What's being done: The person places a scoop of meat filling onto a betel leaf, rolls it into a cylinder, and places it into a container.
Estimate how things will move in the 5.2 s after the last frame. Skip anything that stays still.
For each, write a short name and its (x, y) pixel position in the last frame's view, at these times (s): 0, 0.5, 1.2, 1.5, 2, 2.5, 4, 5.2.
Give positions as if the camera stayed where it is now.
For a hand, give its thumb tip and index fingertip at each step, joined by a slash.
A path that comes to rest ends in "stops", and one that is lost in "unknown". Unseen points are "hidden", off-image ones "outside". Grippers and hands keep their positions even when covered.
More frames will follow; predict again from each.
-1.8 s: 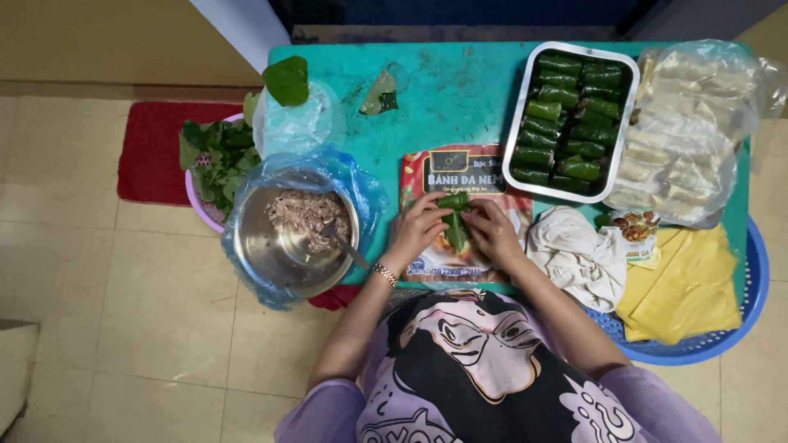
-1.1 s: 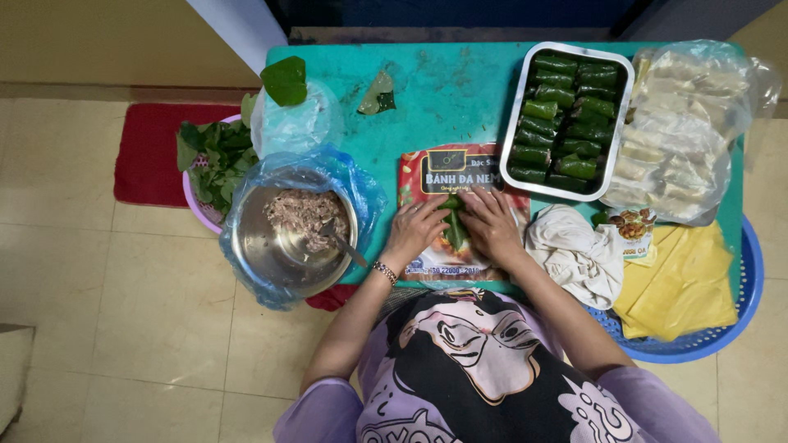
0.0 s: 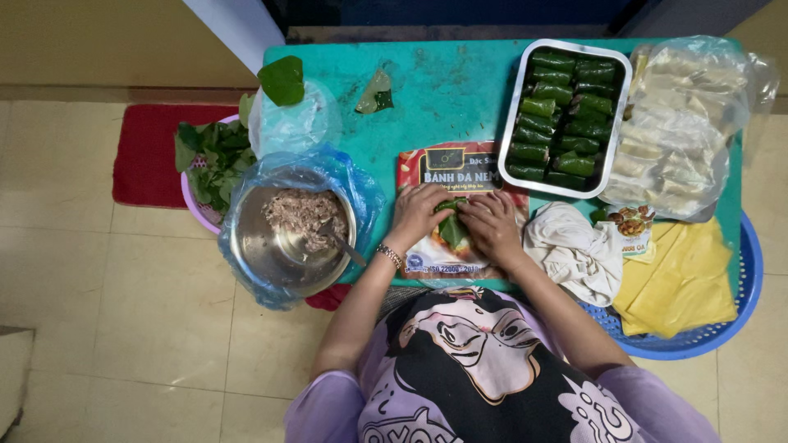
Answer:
betel leaf roll with meat filling: (451, 219) (453, 221) (451, 226) (453, 225) (453, 221) (453, 228) (458, 240) (449, 199)
left hand: (452, 212)/(449, 197) (452, 212)/(451, 200) (446, 221)/(454, 208) (449, 221)/(454, 207) (451, 225)/(451, 204) (449, 226)/(455, 209) (454, 251)/(455, 230) (459, 211)/(444, 174)
right hand: (468, 224)/(461, 215) (463, 209)/(461, 194) (461, 222)/(460, 216) (459, 219)/(460, 214) (458, 225)/(456, 211) (455, 230)/(457, 220) (467, 250)/(466, 226) (486, 220)/(478, 197)

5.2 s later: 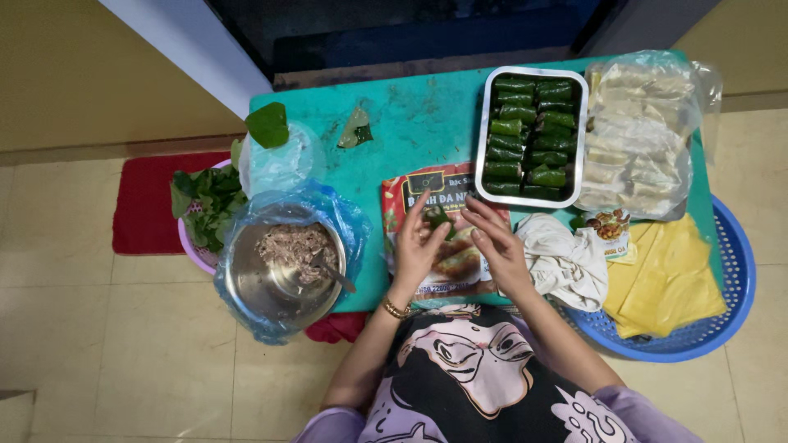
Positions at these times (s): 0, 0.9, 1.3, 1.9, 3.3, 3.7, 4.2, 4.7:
betel leaf roll with meat filling: (437, 218) (431, 197) (448, 199) (474, 202) (537, 194) hidden hidden hidden
left hand: (448, 229)/(431, 195) (428, 206)/(418, 182) (446, 202)/(441, 182) (470, 203)/(474, 182) (453, 236)/(456, 224) (405, 266)/(407, 248) (188, 244)/(181, 238) (235, 217)/(233, 206)
right hand: (474, 235)/(464, 214) (464, 231)/(459, 205) (477, 214)/(479, 188) (491, 206)/(487, 199) (548, 192)/(553, 184) (459, 214)/(455, 206) (327, 234)/(321, 219) (320, 235)/(313, 198)

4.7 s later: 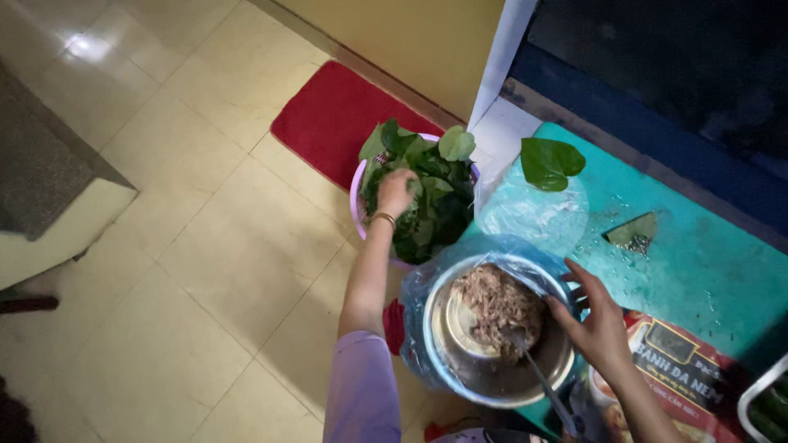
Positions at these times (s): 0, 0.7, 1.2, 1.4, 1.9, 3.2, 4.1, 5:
purple basket of betel leaves: (416, 199) (416, 199) (416, 199) (416, 199) (416, 199) (416, 199) (416, 199) (400, 201)
handful of betel leaves: hidden hidden hidden hidden (412, 193) (690, 384) (658, 352) (658, 352)
left hand: (410, 187)/(415, 177) (413, 163)/(405, 159) (452, 161)/(452, 152) (448, 157)/(452, 141) (422, 206)/(409, 176) (695, 394)/(685, 330) (507, 437)/(515, 429) (394, 253)/(392, 255)
right hand: (550, 302)/(568, 260) (550, 305)/(566, 266) (549, 307)/(558, 265) (552, 303)/(561, 260) (543, 304)/(559, 262) outside (615, 392)/(618, 359) (581, 345)/(578, 320)

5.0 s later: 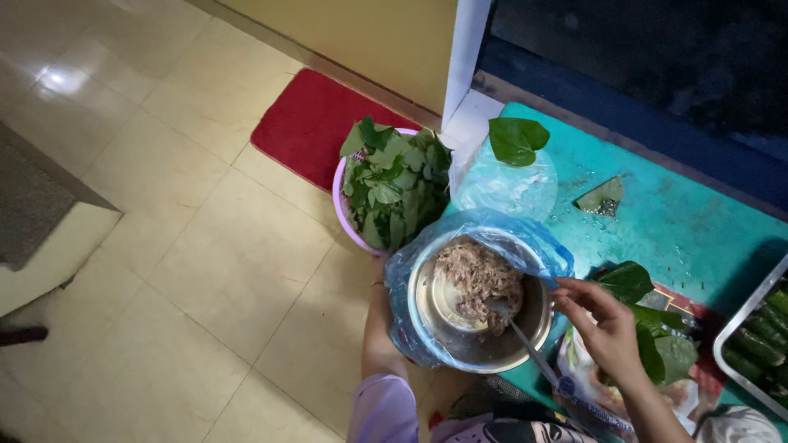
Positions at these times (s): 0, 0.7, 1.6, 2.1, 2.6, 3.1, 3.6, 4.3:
purple basket of betel leaves: (394, 190) (371, 221) (329, 305) (329, 300) (330, 315) stops
steel bowl of meat filling in blue plastic bag: (479, 297) (479, 297) (479, 297) (479, 297) (479, 297) (513, 232) (521, 254) (550, 265)
heart-shaped betel leaf: (517, 140) (517, 140) (517, 140) (517, 140) (517, 140) (517, 140) (517, 140) (566, 125)
left hand: (390, 239)/(388, 241) (356, 270)/(351, 267) (317, 359)/(307, 356) (298, 360)/(281, 363) (389, 330)/(364, 309) (445, 235)/(431, 219) (465, 271)/(432, 248) (566, 136)/(548, 134)
right hand: (564, 303)/(561, 281) (557, 322)/(554, 299) (489, 363)/(481, 340) (497, 351)/(491, 330) (554, 327)/(553, 308) (546, 330)/(540, 307) (564, 320)/(561, 299) (735, 385)/(734, 371)

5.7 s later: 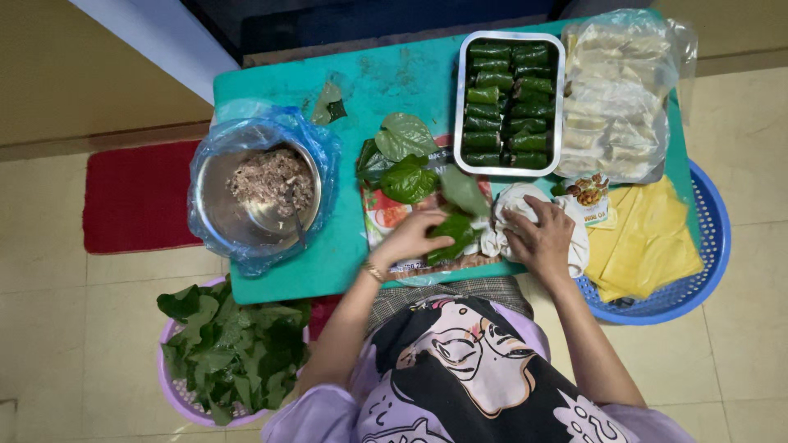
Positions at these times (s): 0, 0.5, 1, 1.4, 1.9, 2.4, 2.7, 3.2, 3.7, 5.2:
white cloth: (536, 228) (539, 227) (536, 231) (528, 227) (467, 213) (499, 216) (458, 226) (510, 213) (463, 210) (537, 217)
handful of betel leaves: (433, 201) (423, 176) (381, 148) (385, 133) stops
green betel leaf: hidden hidden hidden (424, 222) (410, 213) (430, 223) (408, 214) (439, 208) (402, 221) (419, 216)
left hand: (449, 234)/(442, 213) (415, 186)/(420, 173) (389, 169)/(377, 165) (421, 225)/(409, 212) (413, 222)/(408, 213) (409, 221)/(408, 218) (404, 221)/(408, 216) (405, 221)/(419, 213) (418, 254)/(416, 246) (409, 206)/(411, 191)
right hand: (507, 235)/(506, 214) (509, 235)/(508, 214) (506, 244)/(509, 219) (517, 229)/(514, 208) (445, 251)/(423, 227) (483, 236)/(469, 213) (439, 261)/(412, 239) (513, 224)/(504, 196) (442, 241)/(423, 216) (435, 204)/(428, 190)

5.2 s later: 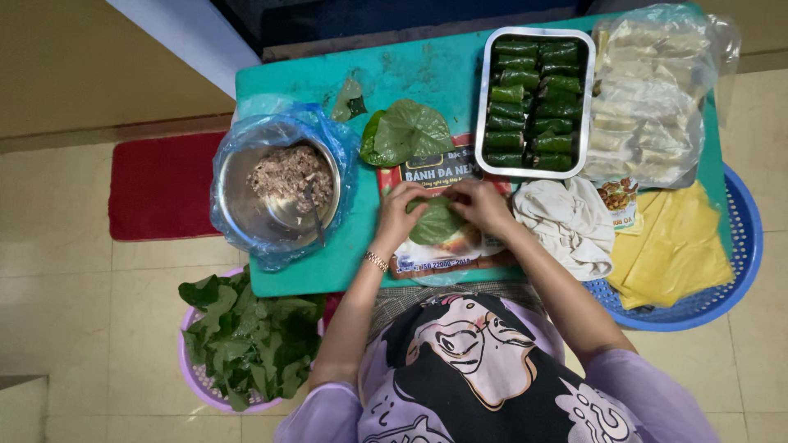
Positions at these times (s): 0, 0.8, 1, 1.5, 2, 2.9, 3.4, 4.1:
left hand: (426, 209)/(429, 194) (433, 227)/(437, 216) (429, 228)/(433, 216) (419, 225)/(430, 215) (434, 242)/(425, 225) (423, 196)/(427, 190) (401, 215)/(407, 199) (412, 207)/(411, 196)
right hand: (453, 207)/(446, 194) (467, 213)/(458, 200) (468, 243)/(455, 225) (458, 244)/(449, 234) (457, 228)/(454, 222) (448, 238)/(444, 224) (450, 231)/(445, 222) (450, 224)/(440, 211)

